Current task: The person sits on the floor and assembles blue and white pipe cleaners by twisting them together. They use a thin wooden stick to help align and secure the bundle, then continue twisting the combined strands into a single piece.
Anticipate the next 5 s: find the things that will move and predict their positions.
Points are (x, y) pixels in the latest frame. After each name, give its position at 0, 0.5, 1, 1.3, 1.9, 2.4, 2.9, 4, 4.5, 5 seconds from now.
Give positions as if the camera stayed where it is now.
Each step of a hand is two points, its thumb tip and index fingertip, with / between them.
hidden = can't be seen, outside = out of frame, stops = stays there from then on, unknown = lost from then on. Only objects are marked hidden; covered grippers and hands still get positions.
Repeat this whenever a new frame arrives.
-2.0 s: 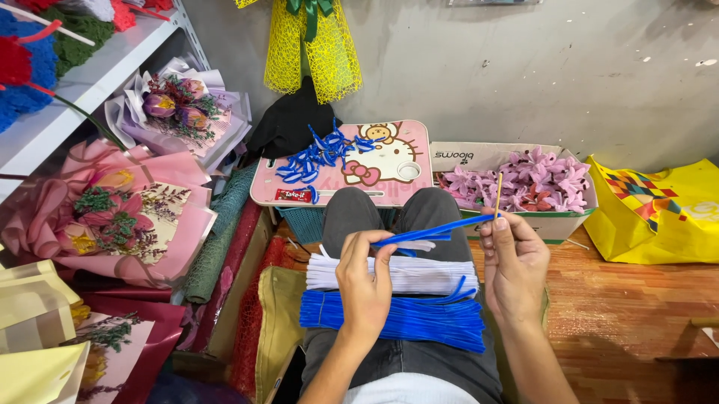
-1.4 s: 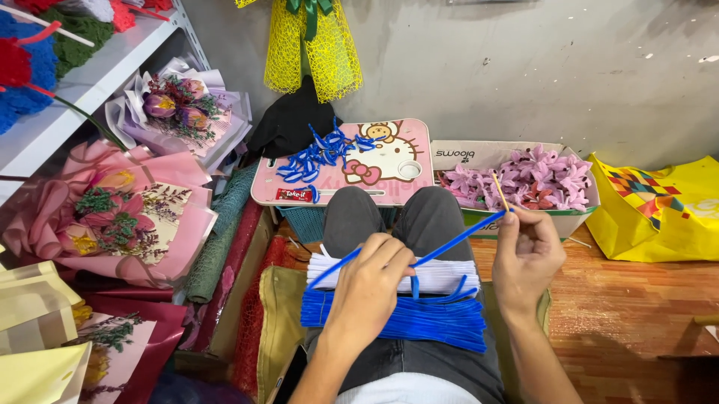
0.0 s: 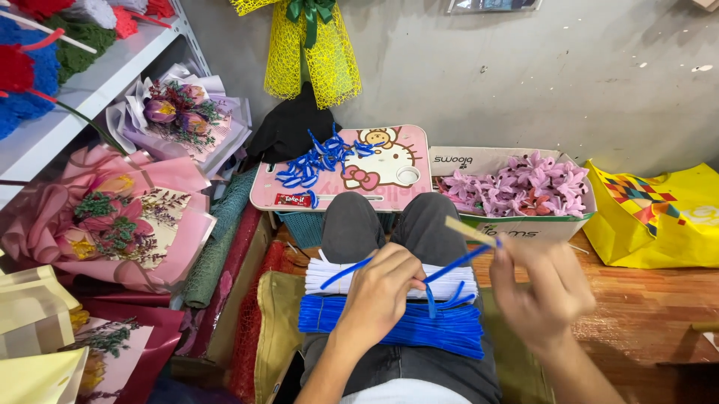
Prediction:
blue and white pipe cleaner piece: (425, 281) (410, 274) (422, 287) (414, 282) (432, 297) (431, 294) (434, 291) (431, 251) (436, 283) (442, 279)
thin wooden stick: (471, 232) (421, 293) (450, 366) (444, 364) (434, 362) (424, 318) (433, 315) (419, 246) (423, 278) (419, 261)
left hand: (412, 272)/(411, 285) (404, 259)/(400, 267) (416, 267)/(411, 282) (405, 263)/(401, 282) (433, 281)/(419, 288) (426, 276)/(423, 287) (429, 280)/(422, 285) (397, 266)/(415, 259) (419, 274)/(428, 273) (434, 266)/(432, 265)
right hand: (504, 245)/(502, 241) (451, 294)/(446, 295) (474, 347)/(470, 349) (451, 293)/(448, 300) (457, 341)/(462, 343) (458, 299)/(454, 308) (459, 298)/(462, 303) (451, 255)/(458, 265) (454, 266)/(454, 274) (459, 271)/(455, 254)

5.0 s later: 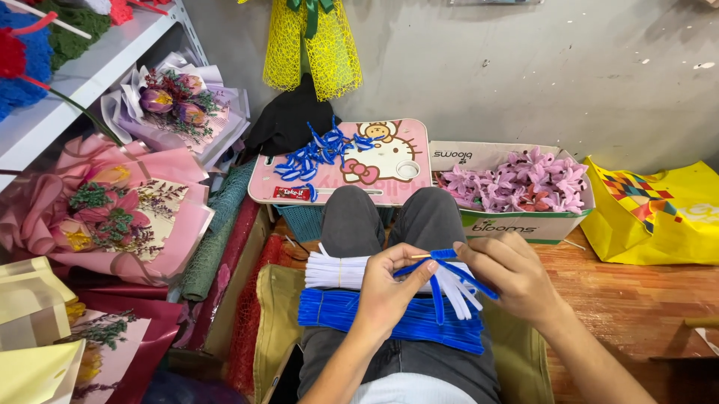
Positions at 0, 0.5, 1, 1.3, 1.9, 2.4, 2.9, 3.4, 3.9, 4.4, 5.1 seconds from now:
blue and white pipe cleaner piece: (445, 276) (455, 285) (445, 272) (324, 221) (331, 235) (297, 232) (342, 229) (368, 250) (416, 301) (349, 224) (376, 276)
thin wooden stick: (422, 257) (428, 264) (466, 252) (493, 207) (383, 293) (386, 317) (450, 232) (483, 190) (454, 203) (342, 348) (476, 198)
left hand: (437, 262)/(435, 262) (443, 274)/(446, 270) (430, 259)/(429, 258) (331, 221)/(340, 216) (342, 238)/(346, 223) (300, 241)/(302, 218) (343, 246)/(344, 217) (379, 267)/(388, 235) (404, 288)/(427, 292) (350, 227)/(352, 225) (365, 266)/(393, 276)
right hand: (463, 268)/(458, 250) (467, 259)/(469, 265) (473, 245)/(481, 248) (520, 229)/(511, 232) (393, 305)/(378, 286) (398, 316)/(400, 283) (451, 249)/(445, 238) (481, 210)/(481, 202) (464, 217)/(471, 222) (366, 345)/(371, 343) (482, 211)/(480, 222)

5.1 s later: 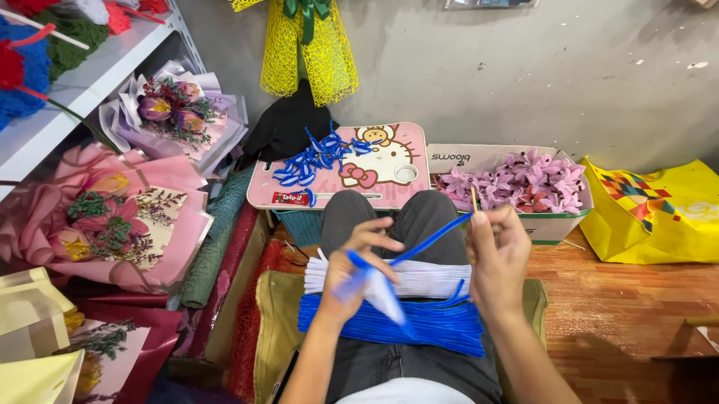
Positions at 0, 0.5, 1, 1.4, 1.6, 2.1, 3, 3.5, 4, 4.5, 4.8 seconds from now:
blue and white pipe cleaner piece: (376, 281) (384, 241) (397, 264) (370, 244) (398, 262) (412, 277) (391, 257) (382, 241) (384, 245) (400, 245) (394, 260)
thin wooden stick: (474, 201) (358, 346) (415, 266) (456, 207) hidden hidden (441, 231) (428, 252) (426, 249) (424, 245) (423, 243)
left hand: (364, 271)/(393, 280) (373, 243)/(381, 241) (394, 250)/(412, 261) (384, 251)/(393, 253) (398, 257)/(406, 259) (412, 269)/(424, 272) (404, 262)/(418, 265) (396, 260)/(400, 259) (398, 261)/(406, 241) (399, 256)/(399, 256) (405, 261)/(416, 243)
right hand: (480, 214)/(479, 225) (375, 343)/(396, 349) (416, 243)/(421, 248) (460, 220)/(468, 234) (407, 258)/(409, 249) (421, 231)/(428, 241) (444, 243)/(460, 248) (436, 260)/(450, 264) (432, 278)/(444, 280) (422, 286)/(433, 286) (436, 257)/(445, 266)

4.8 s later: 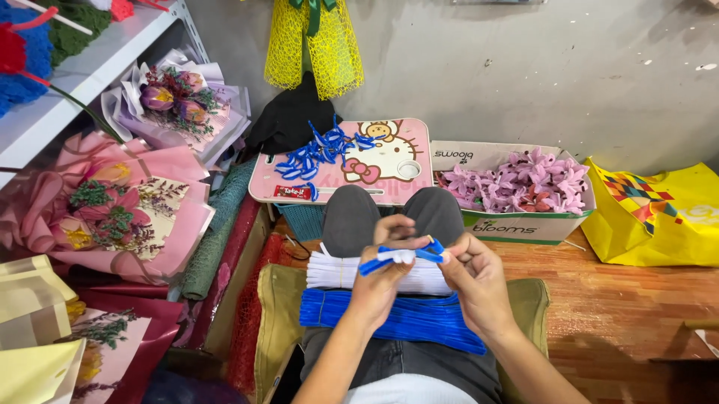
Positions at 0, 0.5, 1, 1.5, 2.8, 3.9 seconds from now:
blue and white pipe cleaner piece: (401, 257) (414, 260) (411, 240) (420, 242) (415, 246) (380, 225)
thin wooden stick: (430, 240) (411, 235) (428, 267) hidden hidden hidden
left hand: (413, 258)/(424, 240) (402, 245)/(419, 240) (405, 246)/(407, 248) (415, 255)/(415, 258) (415, 259)/(410, 268) (374, 237)/(367, 238)
right hand: (443, 255)/(453, 263) (418, 262)/(435, 270) (429, 266)/(435, 279) (440, 272)/(437, 272) (432, 263)/(431, 268) (470, 282)/(464, 277)

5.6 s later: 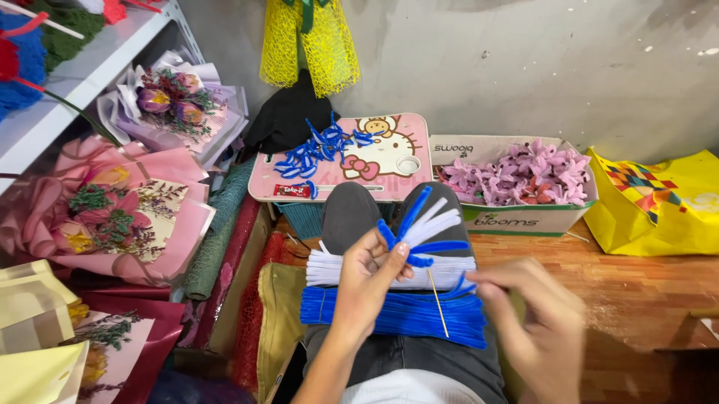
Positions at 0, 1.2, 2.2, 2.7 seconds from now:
blue and white pipe cleaner piece: (416, 235) (434, 236) (453, 250) (420, 235)
left hand: (407, 244)/(403, 255) (423, 244)/(423, 259) (446, 259)/(441, 274) (409, 244)/(403, 246)
right hand: (487, 289)/(475, 287) (550, 239)/(554, 241) (560, 228)/(563, 236) (521, 244)/(518, 241)

